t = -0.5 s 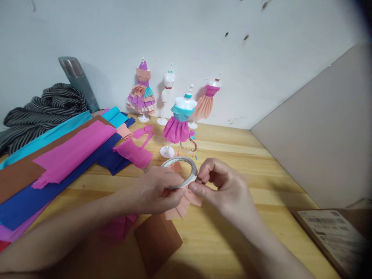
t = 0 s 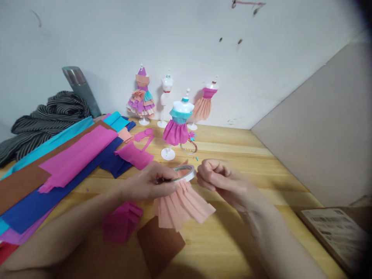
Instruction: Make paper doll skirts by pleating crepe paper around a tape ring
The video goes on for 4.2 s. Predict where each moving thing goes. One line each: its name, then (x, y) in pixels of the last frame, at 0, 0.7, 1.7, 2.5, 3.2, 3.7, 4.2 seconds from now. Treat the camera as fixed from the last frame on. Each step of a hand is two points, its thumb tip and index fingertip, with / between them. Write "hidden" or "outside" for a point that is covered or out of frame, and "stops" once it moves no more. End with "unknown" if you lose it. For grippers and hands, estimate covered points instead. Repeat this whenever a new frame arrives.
white tape roll: (181, 174) (183, 197) hidden hidden (198, 182) stops
peach pleated crepe paper: (181, 205) (176, 222) (208, 211) (199, 210) (193, 209) stops
left hand: (179, 186)/(162, 188) (175, 204)/(168, 209) (165, 151)/(184, 168) (167, 149)/(171, 159) (167, 156)/(160, 173) (167, 163)/(162, 180) (170, 169)/(166, 185)
right hand: (206, 176)/(216, 183) (191, 191)/(188, 201) (232, 185)/(228, 194) unknown

